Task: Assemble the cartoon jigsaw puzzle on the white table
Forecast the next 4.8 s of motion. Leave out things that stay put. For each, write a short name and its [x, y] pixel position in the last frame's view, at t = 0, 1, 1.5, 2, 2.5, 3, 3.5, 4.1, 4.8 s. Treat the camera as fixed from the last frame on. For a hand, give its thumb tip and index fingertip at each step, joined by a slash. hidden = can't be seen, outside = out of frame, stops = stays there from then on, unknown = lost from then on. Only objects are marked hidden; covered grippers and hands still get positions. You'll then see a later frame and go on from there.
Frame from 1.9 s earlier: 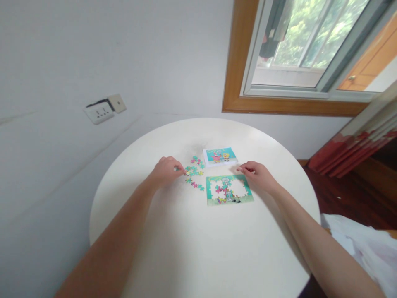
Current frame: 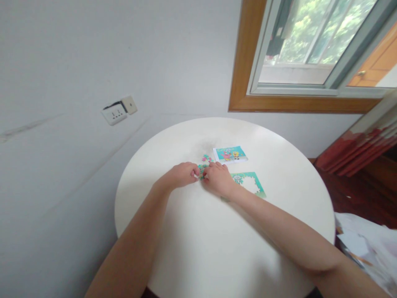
teal jigsaw piece: hidden [202, 178] [227, 170] [246, 170] [248, 174] [244, 175] [242, 177] stops
left hand: [192, 179]/[196, 178] [198, 180]/[199, 180] [227, 171]/[226, 169] [235, 177]/[240, 171] [235, 184]/[241, 176] [234, 182]/[237, 179] [235, 185]/[239, 184] stops
right hand: [205, 178]/[204, 177] [203, 183]/[202, 179] [229, 175]/[229, 176] [246, 169]/[249, 169] [249, 171]/[251, 173] [245, 177]/[249, 179] [244, 180]/[247, 183] stops

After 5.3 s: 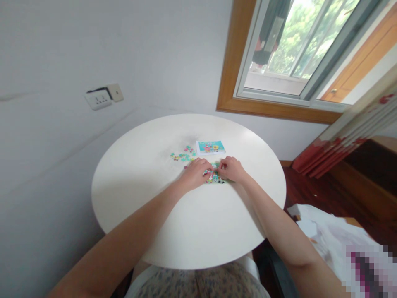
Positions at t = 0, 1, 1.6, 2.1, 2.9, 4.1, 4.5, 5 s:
left hand: [210, 174]/[212, 172] [211, 174]/[213, 172] [210, 174]/[212, 172] [210, 174]/[214, 173] [211, 174]/[215, 173] [211, 173]/[215, 176] [206, 166]/[211, 166] [187, 154]/[194, 153]
right hand: [217, 170]/[220, 171] [221, 174]/[219, 171] [220, 174]/[219, 171] [220, 174]/[219, 171] [221, 174]/[219, 171] [225, 174]/[220, 176] [226, 168]/[221, 169] [224, 170]/[218, 170]

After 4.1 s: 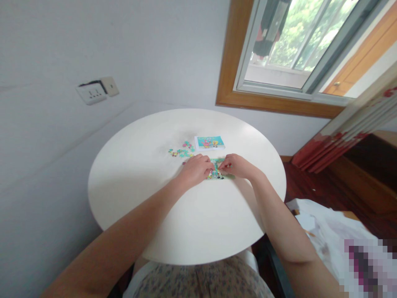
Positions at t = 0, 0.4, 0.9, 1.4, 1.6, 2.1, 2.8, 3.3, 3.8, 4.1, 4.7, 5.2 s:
yellow patterned jigsaw piece: [174, 154] [174, 154] [174, 154] [174, 154] [174, 154] [174, 154] [174, 154] [172, 154] [173, 154] [172, 154] [204, 155] [209, 156]
left hand: [209, 169]/[213, 172] [205, 162]/[210, 162] [184, 150]/[192, 149] [176, 149]/[182, 148] [182, 154]/[185, 151] [183, 155]/[186, 151] [164, 149]/[168, 147] [175, 154]/[171, 152] [175, 155]/[171, 154] [175, 155]/[172, 155] [203, 153]/[203, 162] [206, 156]/[205, 164]
right hand: [224, 170]/[219, 172] [225, 164]/[220, 164] [222, 166]/[216, 166] [230, 152]/[225, 151] [230, 153]/[225, 152] [230, 154]/[224, 153] [230, 154]/[225, 153] [230, 155]/[225, 153] [229, 156]/[224, 154] [228, 156]/[223, 154] [214, 155]/[212, 160] [210, 158]/[211, 164]

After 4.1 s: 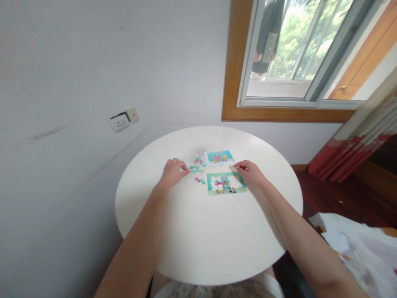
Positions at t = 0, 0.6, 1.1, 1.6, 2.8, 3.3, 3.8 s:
yellow patterned jigsaw piece: [187, 171] [216, 170] [221, 170] [233, 176] [233, 180] stops
left hand: [189, 170]/[186, 171] [215, 168]/[216, 176] [218, 170]/[218, 178] [218, 181]/[223, 178] [224, 187]/[228, 184] stops
right hand: [239, 169]/[234, 167] [226, 169]/[224, 174] [222, 172]/[224, 178] [234, 176]/[236, 180] [234, 180]/[235, 183] [235, 180]/[236, 184] [236, 183]/[236, 187]

